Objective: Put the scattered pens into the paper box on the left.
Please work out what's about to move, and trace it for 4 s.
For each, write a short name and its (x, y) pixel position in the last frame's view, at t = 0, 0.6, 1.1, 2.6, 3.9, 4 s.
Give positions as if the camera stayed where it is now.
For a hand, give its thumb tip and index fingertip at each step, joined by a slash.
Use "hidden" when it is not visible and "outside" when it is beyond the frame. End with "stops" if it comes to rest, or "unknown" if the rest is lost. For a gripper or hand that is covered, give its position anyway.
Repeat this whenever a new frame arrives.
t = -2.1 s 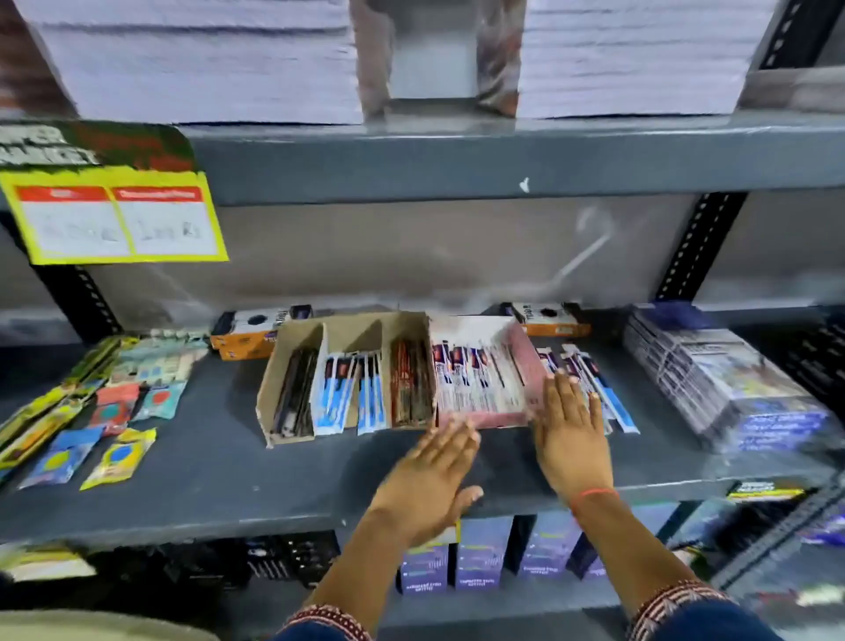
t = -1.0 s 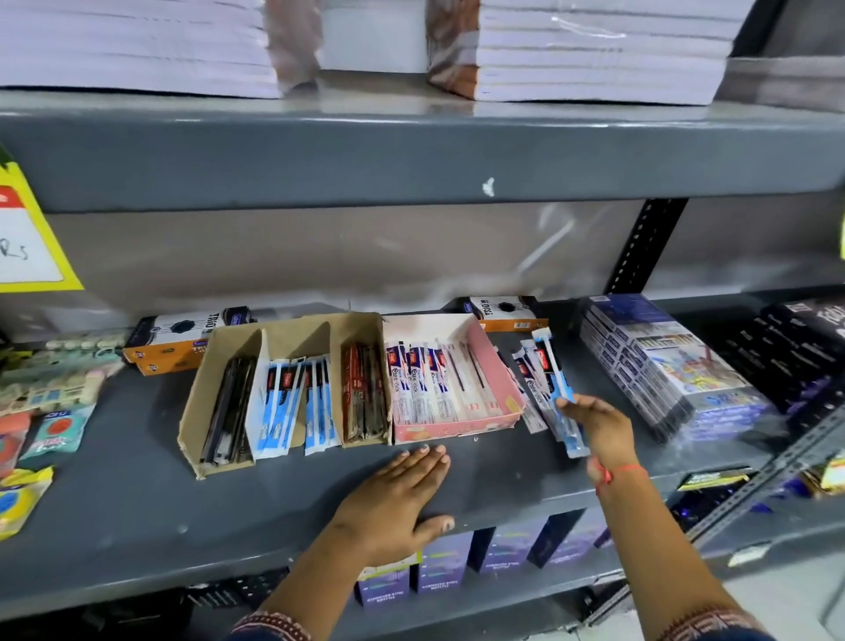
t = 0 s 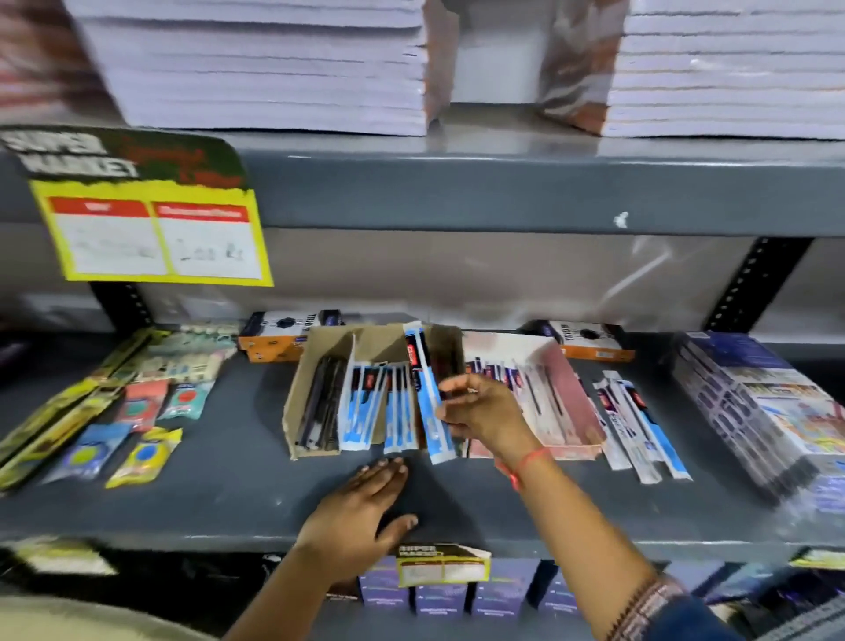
blue packaged pen: (428, 391) (373, 380) (386, 406) (386, 406) hidden hidden
blue packaged pen: (654, 428) (654, 428) (654, 428) (599, 393) (358, 387) (359, 382)
left hand: (420, 507)/(407, 452) (369, 488)/(368, 493) (377, 485)/(374, 503) (499, 494)/(476, 501) (333, 503)/(335, 487) (334, 502)/(336, 485)
right hand: (437, 416)/(440, 396) (387, 382)/(388, 383) (444, 341)/(445, 335) (580, 443)/(604, 448) (369, 399)/(365, 398) (365, 400)/(358, 399)

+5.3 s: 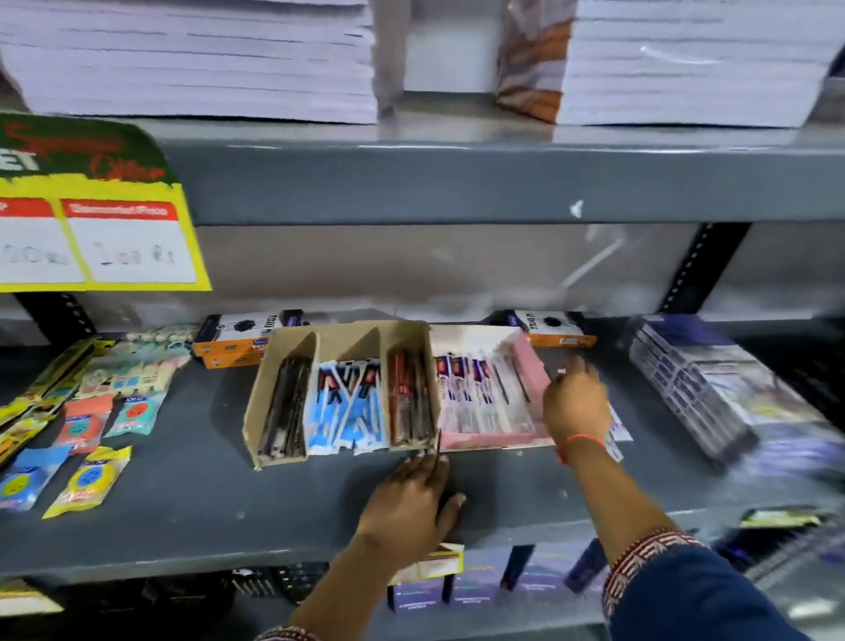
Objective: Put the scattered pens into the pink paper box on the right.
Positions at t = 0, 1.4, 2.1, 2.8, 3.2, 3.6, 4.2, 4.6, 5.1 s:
white and navy packaged pen: (617, 423) (617, 423) (591, 384) (629, 363) (561, 344) (509, 348) (493, 392) hidden hidden
white and navy packaged pen: (572, 438) (572, 438) (572, 438) (572, 438) (572, 438) (572, 438) (572, 438) (576, 428) (580, 417)
left hand: (460, 498)/(447, 442) (459, 498)/(442, 441) (455, 483)/(435, 497) (453, 483)/(433, 485) (452, 486)/(429, 504) (450, 480)/(434, 503) (451, 481)/(436, 498) (449, 478)/(434, 499) (454, 481)/(434, 486)
right hand: (568, 382)/(568, 366) (493, 383)/(501, 375) (601, 392)/(611, 388) (637, 401)/(619, 409) (560, 378)/(561, 373) (510, 379)/(505, 372) (499, 385)/(493, 397) (572, 435)/(563, 427) (602, 434)/(610, 420)

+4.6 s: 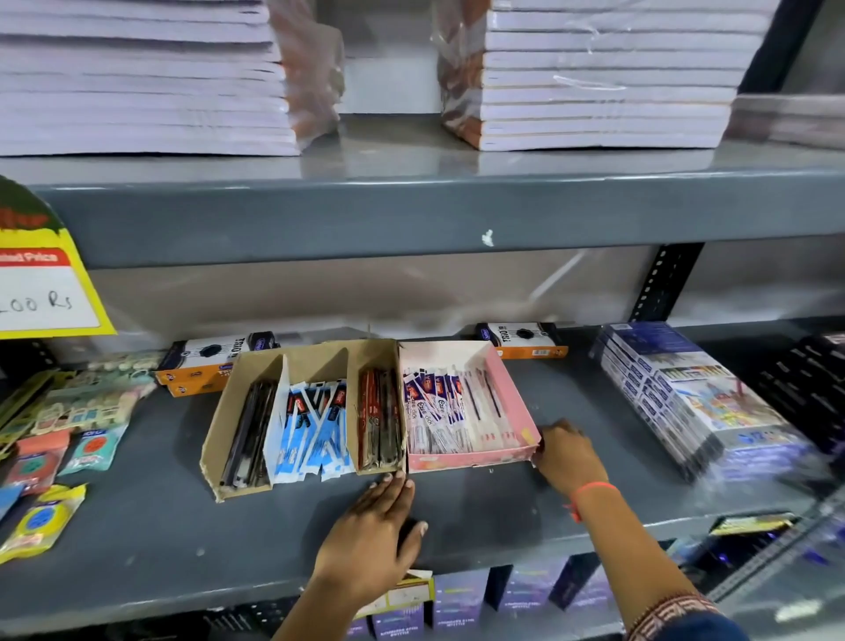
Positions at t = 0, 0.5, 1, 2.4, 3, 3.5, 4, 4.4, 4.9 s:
white and navy packaged pen: (545, 443) (550, 430) (590, 394) (473, 402) hidden hidden hidden hidden hidden
left hand: (417, 501)/(405, 522) (421, 503)/(406, 508) (417, 503)/(405, 515) (419, 503)/(411, 520) (418, 504)/(412, 511) (419, 505)/(413, 509) (419, 505)/(411, 508) (419, 506)/(412, 508) (363, 529)/(365, 539)
right hand: (542, 448)/(536, 441) (573, 446)/(581, 431) (577, 433)/(594, 435) (478, 421)/(482, 416) (494, 410)/(488, 412) (502, 406)/(497, 383) (422, 434)/(412, 398) (436, 427)/(446, 389) (428, 424)/(439, 398)

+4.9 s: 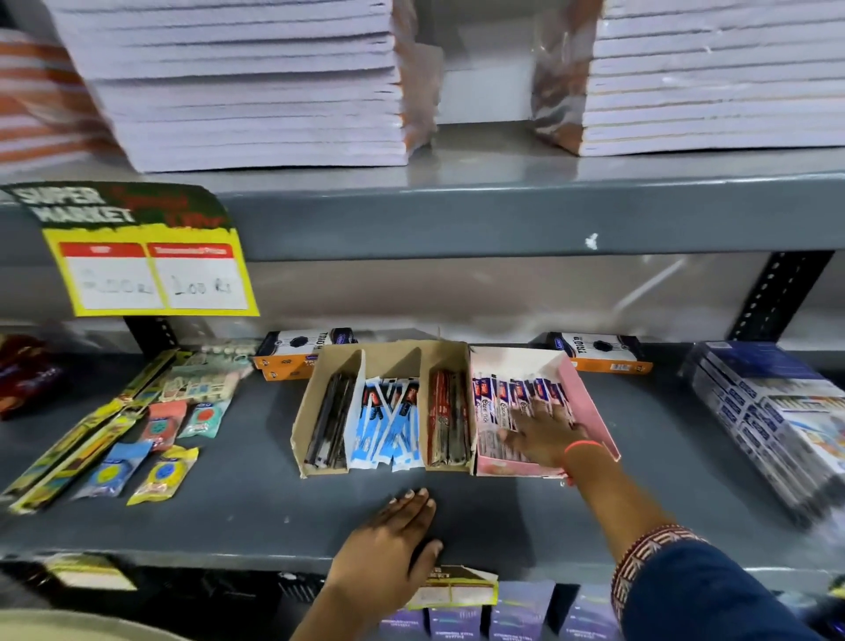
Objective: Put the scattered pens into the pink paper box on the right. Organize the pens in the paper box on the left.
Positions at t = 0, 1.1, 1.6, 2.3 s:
left hand: (435, 522)/(433, 533) (302, 505)/(307, 506) (306, 526)/(308, 502) (308, 526)/(310, 503)
right hand: (500, 430)/(511, 405) (401, 438)/(403, 419) (378, 435)/(401, 418) (368, 424)/(389, 396)

